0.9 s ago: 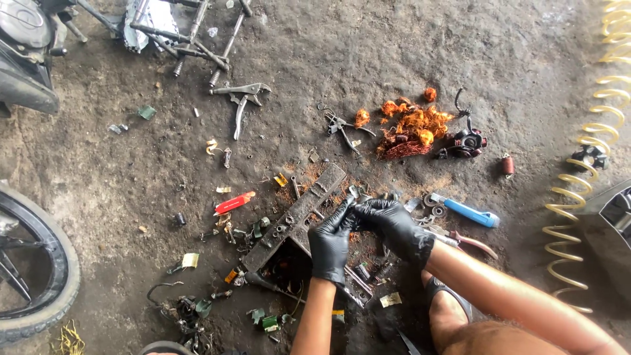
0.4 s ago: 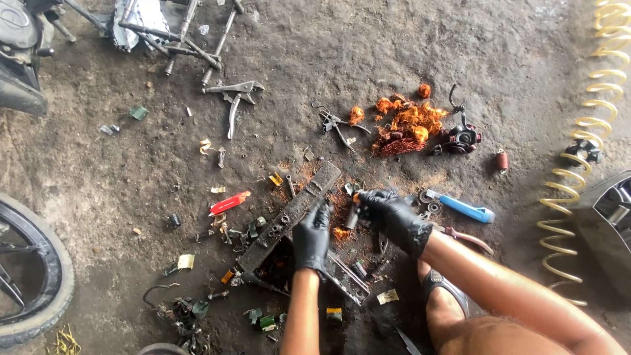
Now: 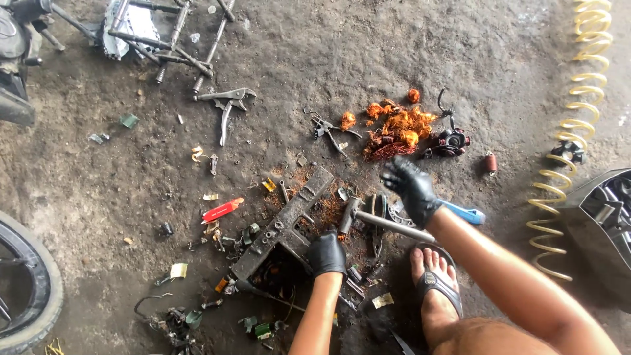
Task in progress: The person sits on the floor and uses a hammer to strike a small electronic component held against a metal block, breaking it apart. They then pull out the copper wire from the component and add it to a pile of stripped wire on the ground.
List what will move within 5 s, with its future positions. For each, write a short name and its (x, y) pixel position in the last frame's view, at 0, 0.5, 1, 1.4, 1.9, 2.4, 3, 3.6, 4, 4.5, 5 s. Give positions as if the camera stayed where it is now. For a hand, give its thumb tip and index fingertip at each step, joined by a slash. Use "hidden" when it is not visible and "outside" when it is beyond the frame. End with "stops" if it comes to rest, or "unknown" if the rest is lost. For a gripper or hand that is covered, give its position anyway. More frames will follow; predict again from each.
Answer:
small copper wire coil: (341, 237) (338, 231) (336, 224) (331, 221) (329, 222) (311, 229) (288, 226) (301, 219) stops
small metal component core: hidden hidden hidden hidden (313, 221) (300, 225) (293, 220) (288, 216) (292, 215) (291, 211) (290, 207)
left hand: (332, 238)/(334, 234) (337, 234)/(337, 235) (326, 226)/(325, 221) (338, 229)/(332, 224) (320, 230)/(316, 221) (306, 237)/(302, 224) (255, 226)/(252, 221) (281, 223)/(275, 213) (294, 222)/(288, 218) (246, 213)/(253, 203) (301, 210)/(297, 199)
right hand: (399, 164)/(393, 161) (366, 223)/(361, 214) (347, 231)/(344, 221) (343, 231)/(345, 221) (341, 228)/(340, 217) (324, 233)/(319, 228) (295, 223)/(290, 216) (302, 211)/(307, 212) (299, 212)/(299, 211) (301, 218)/(288, 200) (305, 212)/(297, 201)

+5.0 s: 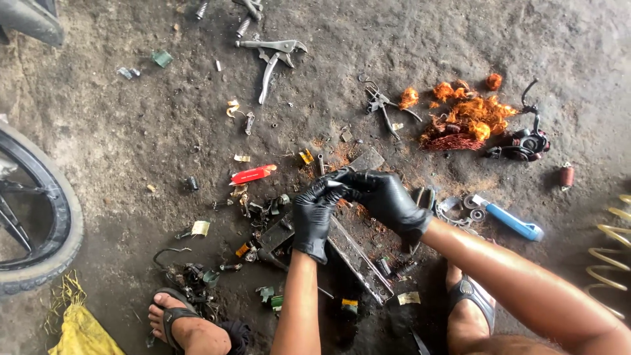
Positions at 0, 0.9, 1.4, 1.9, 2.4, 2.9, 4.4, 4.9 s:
metal-handled hammer: hidden (424, 211) (421, 209) (417, 209) (408, 203) (362, 208) (431, 218) (431, 218)
left hand: (345, 189)/(342, 177) (332, 183)/(335, 178) (334, 182)/(338, 176) (326, 188)/(325, 177) (329, 182)/(329, 171) (330, 185)/(336, 176) (330, 202)/(344, 189) (430, 133)/(436, 91)
right hand: (350, 193)/(342, 179) (419, 217)/(409, 202) (425, 217)/(427, 207) (425, 221)/(436, 214) (413, 220)/(416, 207) (360, 222)/(369, 220) (438, 199)/(458, 164) (454, 124)/(456, 88)

